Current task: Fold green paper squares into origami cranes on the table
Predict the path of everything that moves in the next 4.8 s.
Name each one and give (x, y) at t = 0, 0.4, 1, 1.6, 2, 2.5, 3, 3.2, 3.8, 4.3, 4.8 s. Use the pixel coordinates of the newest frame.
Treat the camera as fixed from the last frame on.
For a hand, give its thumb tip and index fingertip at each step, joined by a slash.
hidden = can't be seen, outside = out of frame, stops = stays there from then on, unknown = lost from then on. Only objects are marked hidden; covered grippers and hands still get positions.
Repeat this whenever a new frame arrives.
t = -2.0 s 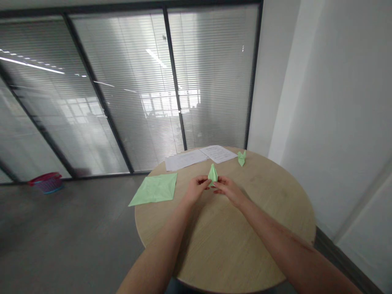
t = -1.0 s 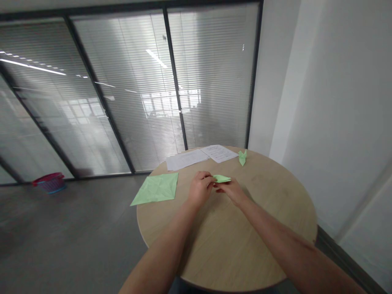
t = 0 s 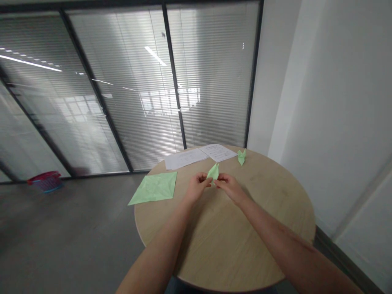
left hand: (213, 179)/(211, 180) (213, 179)/(209, 171) (212, 181)/(212, 175) (210, 180)/(213, 179) (213, 181)/(209, 180) (210, 179)/(207, 180) (215, 179)/(216, 181) (214, 179)/(214, 174) (212, 179)/(212, 179) (214, 180)/(212, 181) (213, 178)/(212, 184)
right hand: (214, 181)/(213, 181) (215, 180)/(219, 179) (216, 181)/(218, 177) (217, 181)/(214, 180) (215, 181)/(217, 180) (214, 181)/(217, 178) (215, 180)/(213, 179) (215, 180)/(218, 176) (216, 179)/(217, 175) (215, 179)/(215, 180) (215, 180)/(216, 173)

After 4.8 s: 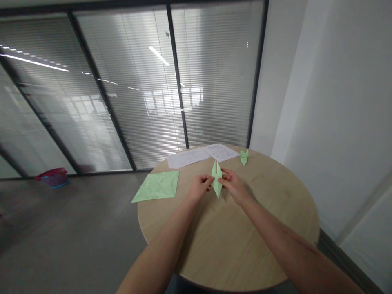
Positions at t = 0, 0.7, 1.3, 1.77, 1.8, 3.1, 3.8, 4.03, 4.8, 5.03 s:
green origami crane: (217, 180) (216, 186) (215, 189) (215, 194) (215, 194) (214, 192) (217, 183) (215, 181) (217, 185) (217, 187)
left hand: (215, 178)/(215, 183) (214, 177)/(214, 182) (215, 178)/(214, 184) (210, 176)/(209, 181) (210, 176)/(209, 181) (200, 169)/(200, 173) (214, 180)/(214, 183) (212, 178)/(212, 182) (214, 178)/(215, 179) (213, 179)/(216, 176)
right hand: (218, 180)/(219, 173) (212, 186)/(211, 189) (211, 188)/(213, 193) (210, 193)/(213, 198) (210, 193)/(213, 198) (210, 193)/(214, 198) (216, 179)/(214, 185) (218, 177)/(214, 182) (215, 183)/(211, 184) (215, 182)/(210, 184)

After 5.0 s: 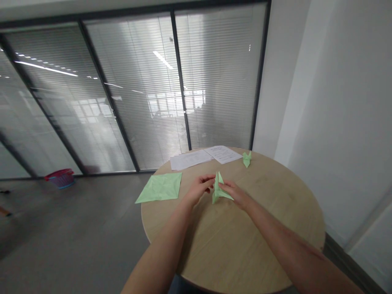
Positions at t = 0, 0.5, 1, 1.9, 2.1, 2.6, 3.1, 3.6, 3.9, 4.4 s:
left hand: (215, 181)/(218, 177) (214, 181)/(217, 176) (214, 183)/(215, 177) (213, 182)/(213, 182) (214, 182)/(214, 183) (214, 184)/(215, 185) (217, 183)/(219, 184) stops

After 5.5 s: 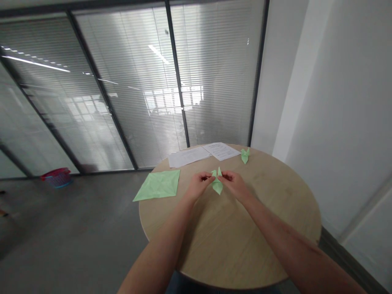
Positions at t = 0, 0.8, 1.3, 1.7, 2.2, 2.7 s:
green origami crane: (217, 182) (215, 181) (216, 171) (214, 178) (214, 173) (219, 175)
right hand: (218, 177)/(216, 177) (218, 177)/(221, 180) (220, 176)/(221, 178) (218, 179)/(218, 180) (225, 171)/(221, 176) (222, 174)/(220, 176)

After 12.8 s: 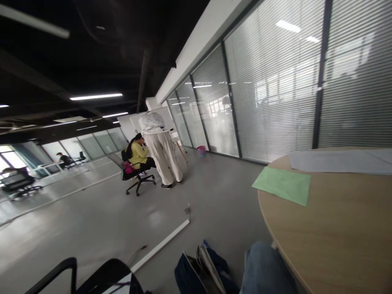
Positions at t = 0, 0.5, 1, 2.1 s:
green paper square: (284, 185) (284, 185) (278, 176) (272, 163)

